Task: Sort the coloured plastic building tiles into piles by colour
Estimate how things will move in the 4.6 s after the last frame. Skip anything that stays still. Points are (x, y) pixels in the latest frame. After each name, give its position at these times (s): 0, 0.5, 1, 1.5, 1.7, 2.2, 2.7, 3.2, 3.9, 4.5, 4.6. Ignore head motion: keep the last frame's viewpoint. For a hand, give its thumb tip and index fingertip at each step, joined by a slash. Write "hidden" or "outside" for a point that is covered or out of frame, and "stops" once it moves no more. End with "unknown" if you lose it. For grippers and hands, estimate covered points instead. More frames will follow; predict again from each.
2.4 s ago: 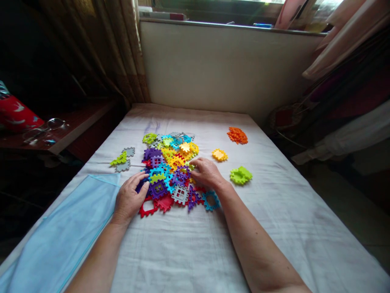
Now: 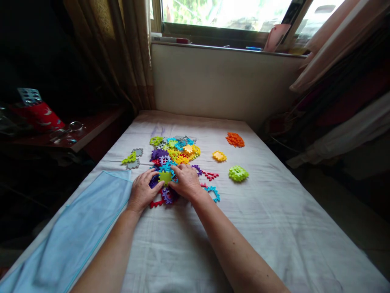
lime green solid square tile: (165, 177) (172, 169) (234, 169) (231, 170) (229, 168) (229, 168) (229, 168) (229, 168) hidden hidden hidden
lime green square tile: (172, 143) (172, 143) (172, 143) (172, 143) (172, 143) (172, 143) (174, 144) (220, 155) (230, 170) stops
right hand: (170, 182)/(170, 169) (178, 168)/(177, 169) (238, 164)/(236, 164) (240, 165)/(237, 166) (224, 162)/(221, 163) (178, 154)/(179, 153) (175, 153)/(174, 154) (223, 154)/(221, 157) (234, 168)/(233, 168) (225, 173)/(224, 170) (229, 172)/(227, 169)

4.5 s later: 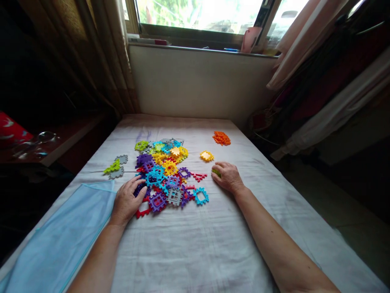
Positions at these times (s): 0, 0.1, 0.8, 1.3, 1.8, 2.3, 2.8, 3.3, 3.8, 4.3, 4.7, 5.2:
lime green square tile: (216, 171) (219, 171) (229, 168) (229, 168) (229, 168) hidden hidden hidden hidden hidden hidden hidden
small lime green tile: hidden hidden hidden (186, 158) (189, 161) (215, 161) (222, 172) stops
yellow round-hole tile: (170, 168) (170, 168) (170, 168) (170, 168) (170, 168) (170, 168) (170, 168) (170, 168) (187, 159) (199, 157) (207, 155) (206, 154)
right hand: (213, 173)/(212, 170) (216, 171)/(215, 169) (193, 161)/(190, 159) (185, 161)/(183, 158) (187, 165)/(186, 165) (216, 161)/(215, 162) (226, 175)/(223, 175) (178, 167)/(179, 169) (183, 161)/(184, 164) unknown

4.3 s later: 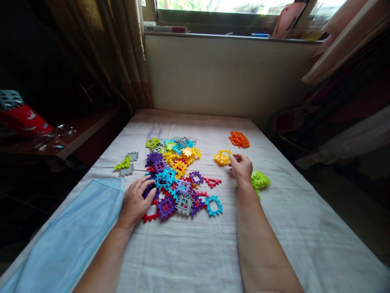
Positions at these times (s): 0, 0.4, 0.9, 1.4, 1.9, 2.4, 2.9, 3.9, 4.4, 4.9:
yellow round-hole tile: (213, 160) (222, 158) (222, 158) (222, 158) (222, 158) hidden hidden hidden hidden hidden
yellow frame tile: (180, 166) (180, 166) (180, 166) (180, 166) (181, 169) (222, 156) (222, 156) (222, 156) hidden hidden
yellow square frame tile: hidden hidden hidden hidden hidden (179, 167) (179, 167) (181, 167) (208, 162) (220, 159)

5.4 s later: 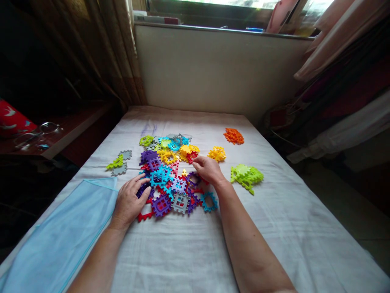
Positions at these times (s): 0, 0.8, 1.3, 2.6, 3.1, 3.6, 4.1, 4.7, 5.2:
small yellow tile: (184, 173) (185, 173) (206, 153) (216, 152) (216, 152) hidden hidden hidden hidden
yellow square tile: (185, 150) (185, 150) (185, 150) (185, 150) (184, 149) (197, 142) (210, 150) (216, 151) (216, 151)
left hand: (148, 187)/(150, 181) (149, 187)/(150, 181) (149, 187)/(149, 181) (148, 187)/(149, 181) (148, 187)/(149, 181) (149, 187)/(150, 181) (148, 187)/(149, 181) (147, 186)/(147, 179) (140, 176)/(142, 172)
right hand: (195, 163)/(193, 164) (188, 182)/(181, 170) (204, 160)/(203, 154) (192, 158)/(189, 156) (188, 153)/(188, 152) (202, 142)/(201, 143) (212, 145)/(208, 146) (212, 171)/(205, 168) (215, 172)/(209, 168)

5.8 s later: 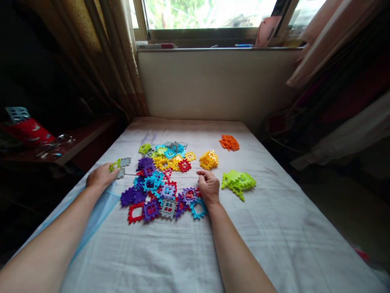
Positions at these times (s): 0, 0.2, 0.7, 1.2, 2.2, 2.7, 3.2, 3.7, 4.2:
lime green triangle tile: (114, 166) (116, 159) (197, 156) (232, 176) hidden hidden hidden hidden hidden
lime green square frame tile: (145, 149) (145, 149) (145, 149) (145, 149) (145, 149) (143, 148) (194, 157) (239, 178) (232, 179)
left hand: (120, 168)/(116, 168) (117, 161)/(115, 162) (194, 159)/(196, 155) (225, 176)/(226, 176) (140, 151)/(139, 148) (140, 152)/(141, 150) (195, 166)/(195, 164) (236, 184)/(238, 181) (189, 166)/(192, 166)
right hand: (202, 177)/(196, 173) (205, 175)/(197, 171) (213, 166)/(206, 170) (278, 169)/(266, 175) (275, 178)/(272, 182) (271, 176)/(267, 178) (273, 174)/(265, 176) (275, 173)/(267, 176) (273, 176)/(266, 176)

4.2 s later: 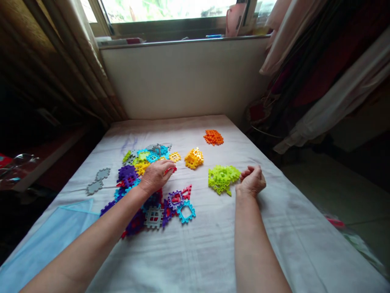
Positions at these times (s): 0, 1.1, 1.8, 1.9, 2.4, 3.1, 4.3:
lime green window tile: (127, 156) (123, 148) (214, 180) (217, 184) (223, 191) stops
lime green open tile: hidden (136, 162) (136, 162) (136, 162) (136, 162) (133, 166) (189, 171)
left hand: (173, 169)/(176, 169) (120, 152)/(121, 151) (215, 181)/(215, 176) (218, 182)/(217, 177) (194, 174)/(196, 170) (134, 170)/(132, 175) (184, 171)/(186, 169)

